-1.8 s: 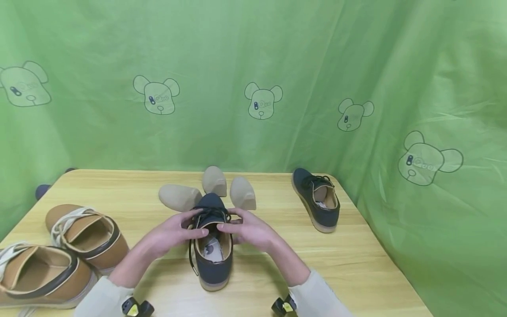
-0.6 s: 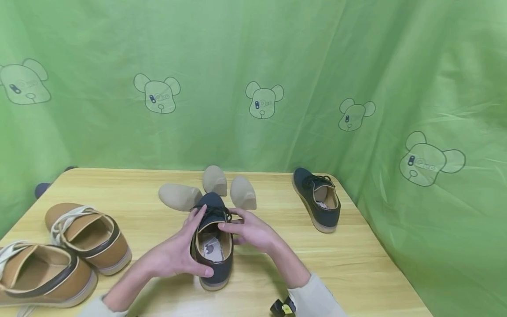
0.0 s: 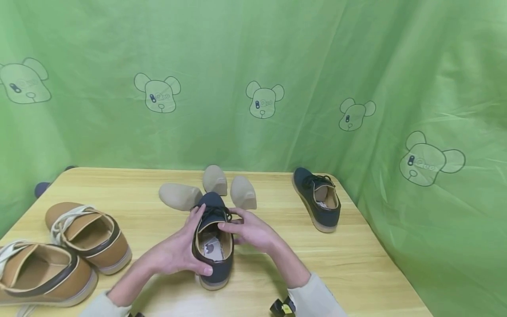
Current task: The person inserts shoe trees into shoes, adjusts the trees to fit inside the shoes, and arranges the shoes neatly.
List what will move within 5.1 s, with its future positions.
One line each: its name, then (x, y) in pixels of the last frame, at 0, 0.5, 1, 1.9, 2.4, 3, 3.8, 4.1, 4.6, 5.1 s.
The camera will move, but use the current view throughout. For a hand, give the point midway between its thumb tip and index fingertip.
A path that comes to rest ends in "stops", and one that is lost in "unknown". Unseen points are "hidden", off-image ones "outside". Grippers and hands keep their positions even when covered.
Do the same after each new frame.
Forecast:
right hand: (235, 216) (235, 216) (236, 216) (241, 211) (254, 194) (258, 186) (261, 186) (260, 189) (260, 192) (263, 194)

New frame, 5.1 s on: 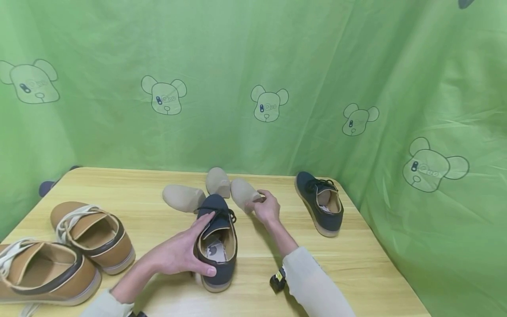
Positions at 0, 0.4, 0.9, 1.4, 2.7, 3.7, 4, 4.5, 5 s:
beige shoe tree: (245, 194) (246, 194) (248, 192) (248, 192) (252, 195) (248, 197) (245, 197) (242, 198) (239, 207)

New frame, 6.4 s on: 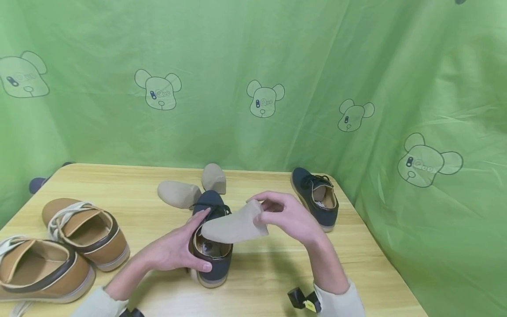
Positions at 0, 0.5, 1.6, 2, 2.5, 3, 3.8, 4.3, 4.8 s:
beige shoe tree: (236, 225) (235, 230) (222, 234) (219, 234) (216, 234) (212, 235) stops
right hand: (266, 210) (264, 215) (241, 221) (236, 222) (230, 224) (224, 228) (230, 226) (234, 224) (234, 220)

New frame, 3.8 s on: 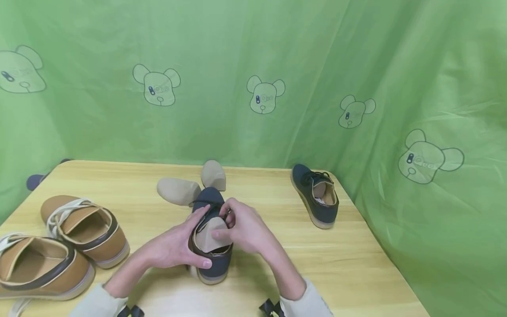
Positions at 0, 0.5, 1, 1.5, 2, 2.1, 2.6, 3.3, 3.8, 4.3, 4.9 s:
right hand: (231, 223) (234, 221) (234, 217) (231, 216) (230, 215) stops

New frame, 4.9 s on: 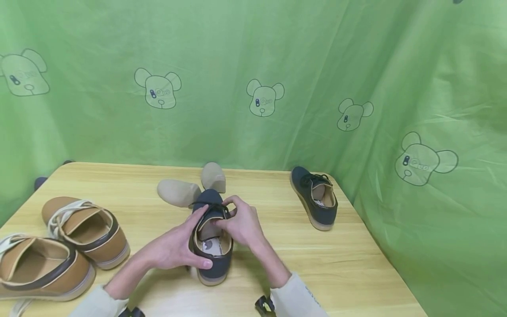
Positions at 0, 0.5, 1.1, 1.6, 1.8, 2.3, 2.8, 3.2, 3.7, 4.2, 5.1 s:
navy lace-up shoe: (212, 238) (211, 238) (211, 237) (212, 237) (212, 237) (212, 238) (212, 238) (212, 237) (212, 238) (214, 237) (232, 231)
beige shoe tree: (209, 229) (209, 228) (209, 227) (209, 227) (210, 227) (210, 226) (210, 226) (210, 226) (211, 226) (211, 226) (229, 218)
left hand: (223, 230) (223, 230) (222, 230) (222, 230) (222, 229) (222, 229) (220, 227) (217, 219) (215, 217) (214, 219) (231, 214)
right hand: (230, 213) (231, 213) (231, 213) (231, 212) (231, 212) (233, 212) (233, 212) (233, 212) (235, 215) (238, 219) (257, 213)

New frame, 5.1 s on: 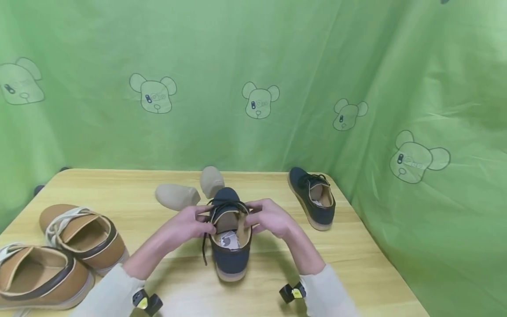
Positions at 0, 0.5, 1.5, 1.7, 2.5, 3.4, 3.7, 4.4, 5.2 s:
navy lace-up shoe: (231, 233) (255, 219) (285, 204) (286, 204) (291, 202) (291, 200) (290, 200) (290, 200) (290, 205)
beige shoe tree: (227, 221) (251, 208) (282, 194) (283, 193) (288, 192) (289, 190) (289, 189) (288, 190) hidden
left hand: (228, 216) (254, 202) (285, 191) (286, 191) (291, 190) (290, 188) (289, 188) (266, 184) (192, 173)
right hand: (255, 215) (280, 201) (310, 185) (313, 184) (318, 184) (317, 184) (317, 184) (317, 186) (269, 175)

